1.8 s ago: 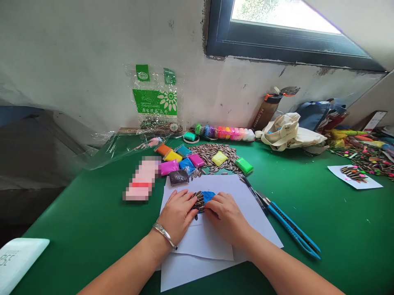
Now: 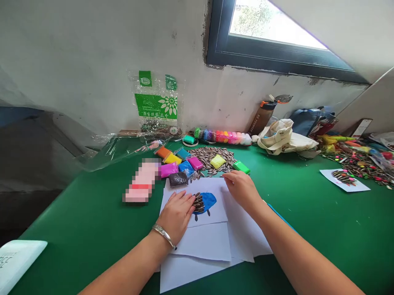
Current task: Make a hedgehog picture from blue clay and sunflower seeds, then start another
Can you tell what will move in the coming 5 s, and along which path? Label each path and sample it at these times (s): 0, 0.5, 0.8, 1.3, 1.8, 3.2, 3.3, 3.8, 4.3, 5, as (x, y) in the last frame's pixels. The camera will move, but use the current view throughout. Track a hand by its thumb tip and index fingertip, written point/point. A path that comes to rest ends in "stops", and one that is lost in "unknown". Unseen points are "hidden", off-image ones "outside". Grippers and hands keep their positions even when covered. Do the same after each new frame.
striped sunflower seed: hidden hidden (213, 184) (205, 194) (203, 195) hidden hidden hidden hidden hidden
striped sunflower seed: hidden hidden hidden hidden hidden hidden hidden hidden (233, 178) (205, 196)
left hand: (191, 206)/(197, 198) (190, 203)/(193, 195) (192, 205)/(194, 199) (197, 210)/(198, 197) (201, 214)/(201, 197) unknown
right hand: (226, 178)/(222, 179) (226, 175)/(224, 177) (216, 183)/(211, 186) (210, 192)/(204, 195) (207, 193)/(202, 195) (207, 195)/(205, 199) (207, 195)/(205, 199) (241, 181)/(240, 186) (239, 184)/(234, 184) (210, 194)/(204, 196)

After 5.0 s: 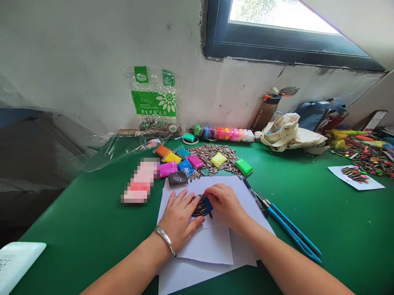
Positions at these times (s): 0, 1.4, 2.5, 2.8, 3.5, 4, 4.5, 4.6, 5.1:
striped sunflower seed: hidden hidden hidden (237, 174) (206, 198) stops
right hand: (210, 194)/(204, 196) (212, 195)/(211, 198) (241, 177)/(241, 181) (240, 176)/(240, 181) (213, 199)/(206, 201) (211, 198)/(205, 200) (212, 200)/(208, 203) (211, 200)/(208, 202) (212, 198)/(211, 200)

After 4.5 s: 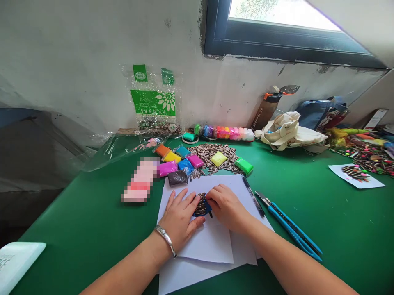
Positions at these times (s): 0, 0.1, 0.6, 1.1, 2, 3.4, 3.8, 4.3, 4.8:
right hand: (212, 199)/(208, 202) (211, 199)/(208, 201) (212, 197)/(211, 199) (210, 198)/(211, 206) (219, 172)/(217, 175) (209, 201)/(208, 208) (213, 201)/(212, 204) (212, 201)/(212, 207) (214, 198)/(212, 203)

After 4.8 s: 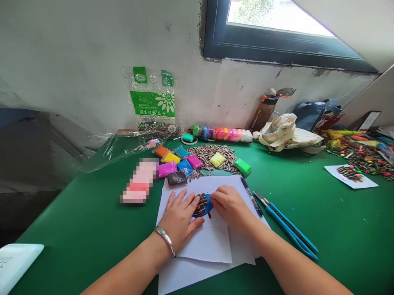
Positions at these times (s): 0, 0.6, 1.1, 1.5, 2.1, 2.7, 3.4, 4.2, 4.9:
striped sunflower seed: hidden (206, 171) (209, 197) (207, 204) (206, 205) (206, 205) (206, 205) hidden hidden
striped sunflower seed: hidden hidden hidden hidden hidden hidden hidden (197, 169) (208, 206)
right hand: (213, 199)/(212, 203) (210, 174)/(208, 179) (216, 199)/(209, 198) (214, 204)/(208, 208) (212, 204)/(209, 209) (212, 205)/(207, 203) (213, 206)/(211, 211) (202, 173)/(199, 173) (214, 206)/(210, 211)

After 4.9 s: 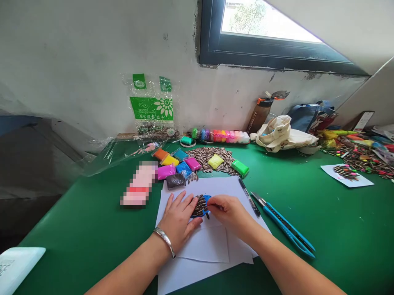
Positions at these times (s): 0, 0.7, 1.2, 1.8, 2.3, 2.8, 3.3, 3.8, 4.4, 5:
striped sunflower seed: hidden hidden hidden hidden hidden hidden hidden (194, 172) (207, 189) (206, 193)
right hand: (212, 206)/(208, 212) (211, 208)/(209, 212) (214, 208)/(211, 213) (213, 208)/(210, 213) (212, 208)/(210, 214) (213, 205)/(211, 209) (207, 174)/(205, 175) (198, 173)/(199, 174) (213, 187)/(207, 189) (211, 192)/(206, 194)

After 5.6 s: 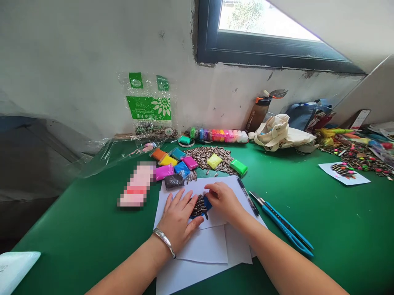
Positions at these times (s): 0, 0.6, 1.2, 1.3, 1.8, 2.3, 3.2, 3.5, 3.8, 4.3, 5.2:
striped sunflower seed: hidden hidden hidden (215, 175) (209, 193) (207, 196) (208, 197) (207, 198) (208, 198) (206, 197) hidden
right hand: (209, 192)/(205, 191) (209, 193)/(207, 198) (220, 174)/(216, 178) (218, 175)/(216, 180) (215, 192)/(211, 195) (212, 197)/(208, 199) (211, 198)/(208, 198) (213, 197)/(210, 202) (213, 198)/(209, 201) (211, 175)/(208, 178) (213, 197)/(209, 199)

